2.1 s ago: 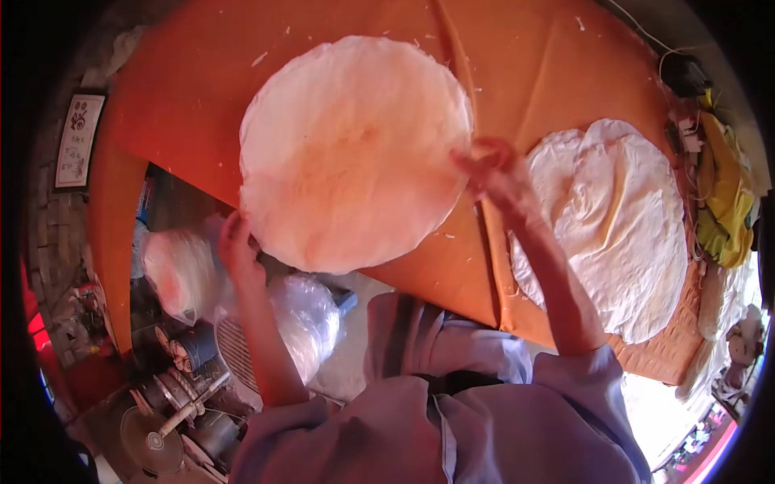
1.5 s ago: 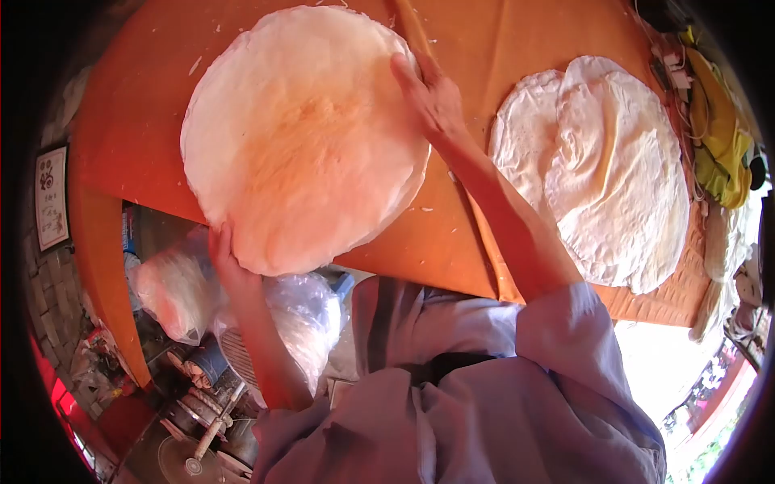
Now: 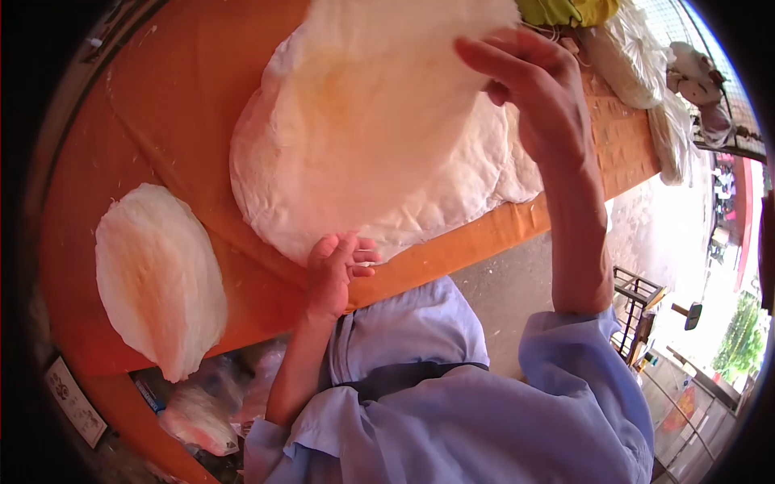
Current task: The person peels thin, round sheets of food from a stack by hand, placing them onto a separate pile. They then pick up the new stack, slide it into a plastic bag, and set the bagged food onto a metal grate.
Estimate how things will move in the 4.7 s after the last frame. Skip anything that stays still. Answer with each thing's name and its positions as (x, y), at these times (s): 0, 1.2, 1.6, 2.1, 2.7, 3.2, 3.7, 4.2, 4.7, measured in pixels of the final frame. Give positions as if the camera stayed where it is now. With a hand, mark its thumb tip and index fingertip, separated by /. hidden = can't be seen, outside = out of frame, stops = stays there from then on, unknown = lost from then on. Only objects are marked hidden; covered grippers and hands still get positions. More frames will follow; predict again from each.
stack of thin round food sheets: (381, 103) (429, 115) (431, 126) (417, 120) (397, 126) (389, 122) (375, 48) outside (418, 153)
left hand: (347, 234)/(358, 232) (357, 215)/(363, 210) (369, 210)/(374, 203) (373, 197)/(380, 190) (330, 192)/(362, 187) (311, 187)/(352, 175) (331, 206)/(337, 199) (391, 171)/(405, 171) (354, 163)/(375, 145)
right hand: (468, 45)/(468, 56) (506, 114)/(507, 102) (513, 139)/(509, 129) (406, 203)/(408, 169) (373, 201)/(375, 193) (398, 203)/(396, 185) (457, 114)/(448, 104) (628, 38)/(603, 8) (466, 236)/(460, 233)

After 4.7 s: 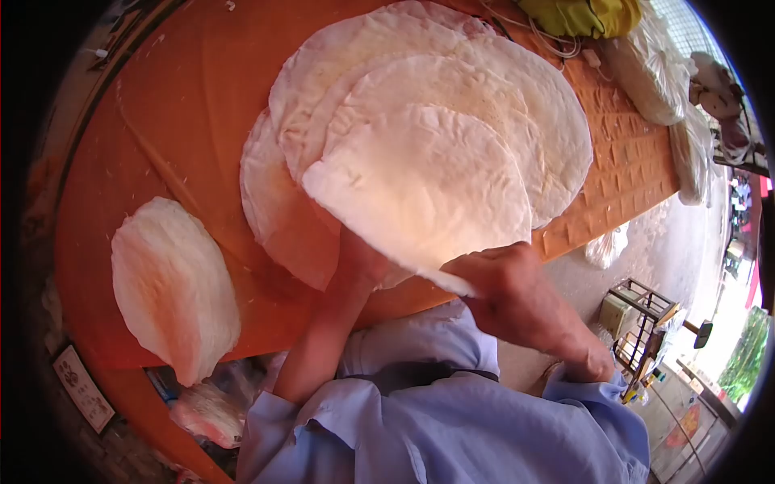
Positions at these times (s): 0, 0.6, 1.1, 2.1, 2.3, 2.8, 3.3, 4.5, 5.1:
stack of thin round food sheets: (424, 194) (413, 201) (630, 164) (378, 188) (377, 197) (492, 87) (520, 84) (559, 100) (407, 150)
left hand: (360, 199)/(382, 176) (361, 210)/(372, 200) (315, 237)/(324, 221) (315, 262)/(331, 250) (313, 261)/(329, 249) (360, 239)/(380, 236) (475, 213)/(480, 209) (402, 251)/(404, 244) (362, 252)/(363, 260)
right hand: (466, 286)/(460, 282) (449, 241)/(431, 236) (718, 137)/(704, 117) (427, 274)/(416, 254) (403, 300)/(392, 268) (637, 85)/(630, 48) (604, 109)/(603, 108) (648, 176)/(637, 130) (460, 229)/(456, 225)

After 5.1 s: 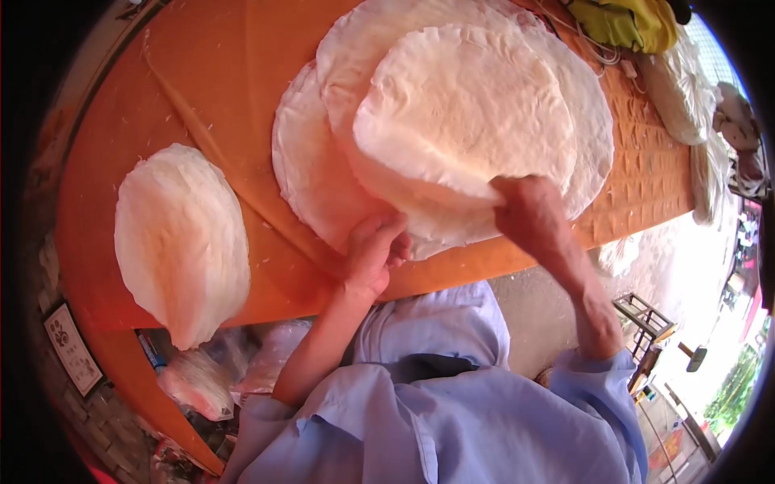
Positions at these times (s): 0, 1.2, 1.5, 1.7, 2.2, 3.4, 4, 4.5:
stack of thin round food sheets: (464, 119) (451, 119) (445, 108) (448, 107) (448, 113) (634, 154) (530, 54) (452, 128)
left hand: (402, 217)/(400, 226) (379, 178)/(397, 163) (366, 154)/(399, 146) (370, 158)/(401, 150) (386, 182)/(394, 163) (365, 102)/(360, 82) (360, 104)/(361, 97) (342, 153)/(369, 150)
right hand: (507, 204)/(504, 199) (484, 211)/(475, 207) (462, 199)/(482, 202) (460, 200)/(471, 201) (451, 200)/(454, 200) (714, 189)/(698, 168) (520, 141)/(524, 138) (443, 208)/(446, 207)

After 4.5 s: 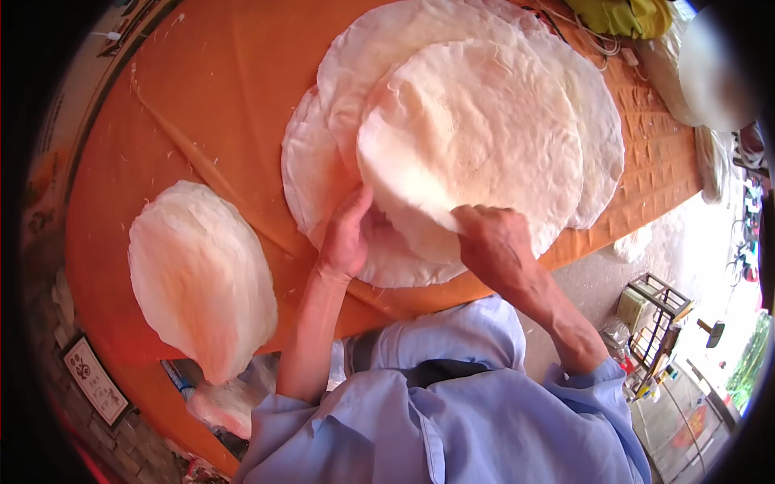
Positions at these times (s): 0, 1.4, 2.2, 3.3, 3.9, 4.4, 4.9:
stack of thin round food sheets: (469, 148) (477, 104) (459, 95) (435, 130) (434, 136) (401, 179) (398, 177)
left hand: (360, 183)/(386, 176) (474, 201)/(476, 158) (365, 200)/(351, 184) (362, 178)/(361, 173) (382, 183)/(349, 140) (315, 243)/(303, 222) (314, 233)/(305, 224)
right hand: (467, 229)/(469, 228) (557, 169)/(549, 155) (500, 179)/(495, 176) (414, 224)/(417, 205) (551, 221)/(499, 232) (504, 164)/(529, 142) (505, 152)/(515, 165)

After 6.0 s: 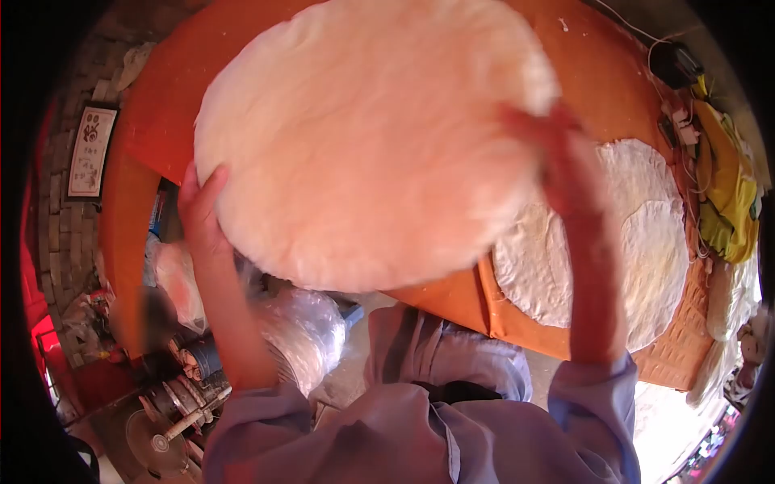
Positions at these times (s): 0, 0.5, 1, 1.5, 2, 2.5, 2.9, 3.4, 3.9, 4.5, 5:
stack of thin round food sheets: (369, 139) (342, 168) (345, 162) (348, 162) (357, 158) stops
stack of thin round food sheets: (653, 269) (653, 269) (653, 269) (653, 269) (644, 272) (642, 268) (659, 250) (659, 235) (617, 219) (624, 212) (705, 225)
left hand: (223, 167)/(219, 142) (226, 210)/(237, 199) (247, 199)/(268, 187) (248, 216)/(270, 197) (379, 284)/(389, 283) (574, 287)/(570, 284) (585, 288)/(584, 288) (596, 286)/(588, 289) (600, 283)/(597, 286) (562, 286)/(558, 283) (600, 286)/(595, 294)
right hand: (511, 111)/(497, 111) (419, 128)/(458, 109) (419, 110)/(427, 110) (435, 112)/(439, 118) (610, 325)/(630, 302) (624, 327)/(637, 305) (675, 310)/(679, 305) (693, 302)/(697, 287) (609, 284)/(610, 276) (651, 291)/(651, 282) (751, 260)/(751, 248)

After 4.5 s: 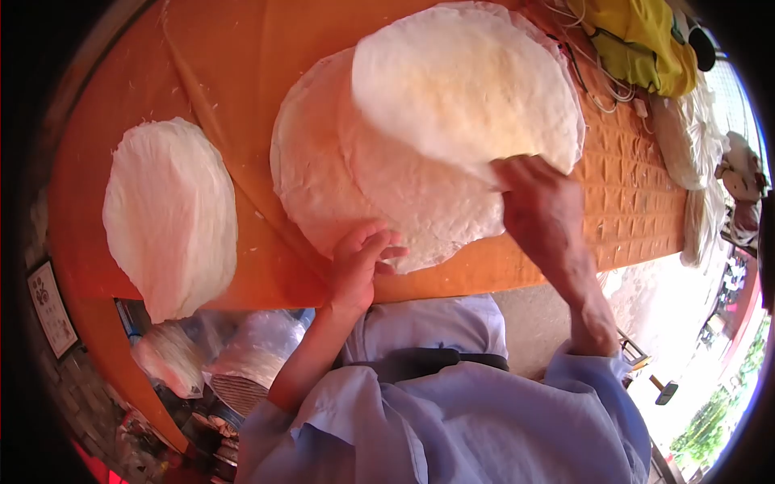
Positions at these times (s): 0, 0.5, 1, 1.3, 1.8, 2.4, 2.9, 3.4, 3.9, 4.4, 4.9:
stack of thin round food sheets: (464, 92) (601, 59) (451, 118) (440, 129) (536, 65) (366, 140) (352, 170) (341, 170) (330, 145) (438, 42) (340, 169)
left hand: (384, 231)/(387, 226) (434, 209)/(438, 220) (418, 223)/(422, 226) (415, 221)/(426, 217) (362, 239)/(365, 228) (309, 256)/(301, 246) (313, 255)/(312, 250) (322, 251)/(338, 239) (342, 208)/(369, 192) (340, 217)/(350, 204) (279, 226)/(281, 217)
right hand: (511, 186)/(502, 174) (695, 74)/(683, 52) (472, 220)/(468, 210) (436, 237)/(441, 207) (621, 137)/(581, 85) (422, 242)/(415, 236) (388, 247)/(385, 243) (360, 250)/(363, 239) (403, 203)/(397, 197) (538, 171)/(494, 128) (372, 252)/(370, 249)

